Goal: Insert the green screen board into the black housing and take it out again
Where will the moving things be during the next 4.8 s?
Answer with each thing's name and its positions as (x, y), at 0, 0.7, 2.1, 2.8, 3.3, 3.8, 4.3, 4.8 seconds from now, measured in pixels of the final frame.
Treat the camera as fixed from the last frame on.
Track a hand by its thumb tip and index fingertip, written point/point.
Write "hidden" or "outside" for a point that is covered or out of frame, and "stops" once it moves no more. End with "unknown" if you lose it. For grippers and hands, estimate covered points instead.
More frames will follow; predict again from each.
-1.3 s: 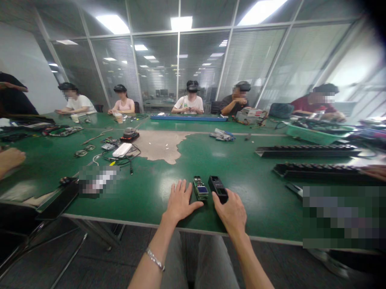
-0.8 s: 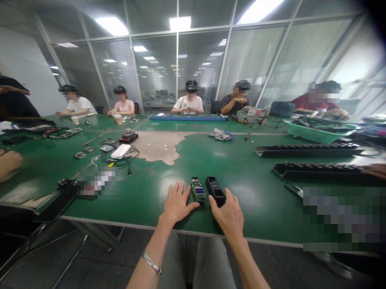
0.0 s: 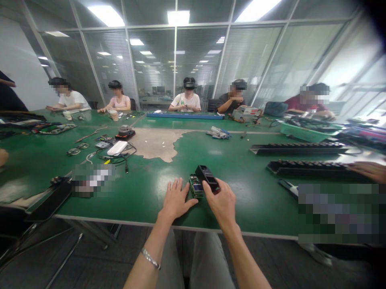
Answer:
black plastic housing: (207, 180) (197, 186) (203, 179) (214, 187) (215, 188) (211, 183) (199, 180) (197, 186)
right hand: (206, 183)/(211, 180) (196, 190)/(202, 186) (202, 181)/(207, 180) (212, 192)/(221, 189) (213, 193)/(220, 191) (209, 185)/(214, 184) (197, 182)/(204, 182) (195, 191)/(203, 187)

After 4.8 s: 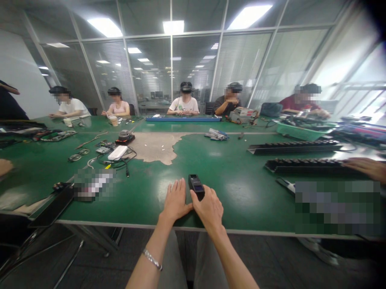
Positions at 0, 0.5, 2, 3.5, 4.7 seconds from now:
black plastic housing: (197, 187) (199, 188) (198, 183) (211, 186) (209, 179)
left hand: (195, 202)/(184, 181) (196, 202)/(189, 183) (196, 199)/(192, 182) (200, 197)/(192, 182) (198, 200)/(188, 184)
right hand: (195, 191)/(203, 187) (199, 194)/(210, 183) (196, 186)/(202, 183) (209, 191)/(216, 186) (206, 183)/(211, 181)

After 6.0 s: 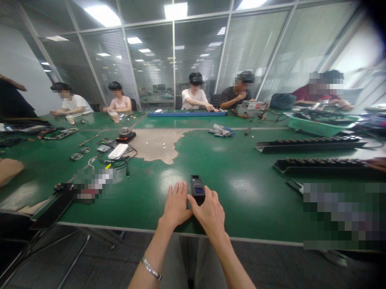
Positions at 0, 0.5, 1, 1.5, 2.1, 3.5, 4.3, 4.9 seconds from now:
black plastic housing: (198, 189) (200, 183) (214, 188) (213, 188) (213, 189) (195, 186) (196, 189) (213, 187)
right hand: (193, 195)/(206, 186) (196, 187)/(203, 184) (212, 192)/(219, 189) (211, 194)/(221, 187) (210, 193)/(218, 190) (191, 191)/(199, 191) (192, 194)/(199, 192) (210, 191)/(218, 188)

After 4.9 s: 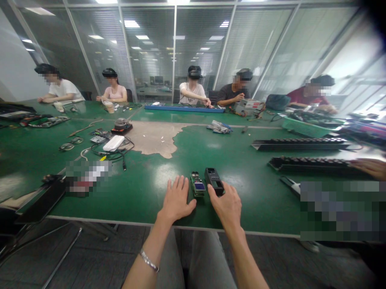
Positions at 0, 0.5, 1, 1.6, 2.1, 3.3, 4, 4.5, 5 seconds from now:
black plastic housing: (214, 181) (216, 185) (216, 186) (201, 178) (199, 181) (208, 177) (217, 186) (218, 182) (200, 179)
right hand: (212, 185)/(219, 183) (213, 190)/(224, 185) (214, 190)/(222, 188) (199, 180)/(204, 181) (196, 186)/(203, 185) (205, 181)/(211, 179) (214, 191)/(222, 189) (215, 185)/(221, 184) (197, 182)/(205, 181)

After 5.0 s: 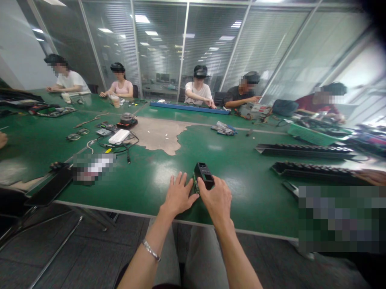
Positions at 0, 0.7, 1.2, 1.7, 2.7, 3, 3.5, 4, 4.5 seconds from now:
black plastic housing: (204, 176) (201, 182) (202, 182) (202, 182) (216, 183) (215, 183) (215, 182) (204, 178) (201, 183)
right hand: (201, 179)/(209, 178) (199, 186)/(207, 184) (199, 188)/(206, 186) (199, 187)/(208, 183) (215, 186)/(221, 184) (213, 187)/(219, 186) (214, 187)/(220, 184) (201, 180)/(207, 180) (200, 188)/(208, 181)

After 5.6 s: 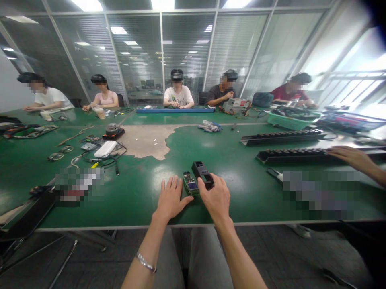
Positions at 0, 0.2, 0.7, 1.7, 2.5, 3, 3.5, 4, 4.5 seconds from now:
black plastic housing: (203, 175) (209, 180) (210, 182) (194, 176) (189, 178) (189, 183) (189, 182) (194, 175) (210, 181)
right hand: (202, 179)/(208, 175) (208, 184)/(215, 181) (206, 186)/(220, 180) (192, 178)/(198, 177) (187, 181)/(194, 180) (186, 189)/(195, 180) (185, 187)/(194, 183) (193, 176)/(200, 174) (208, 184)/(217, 182)

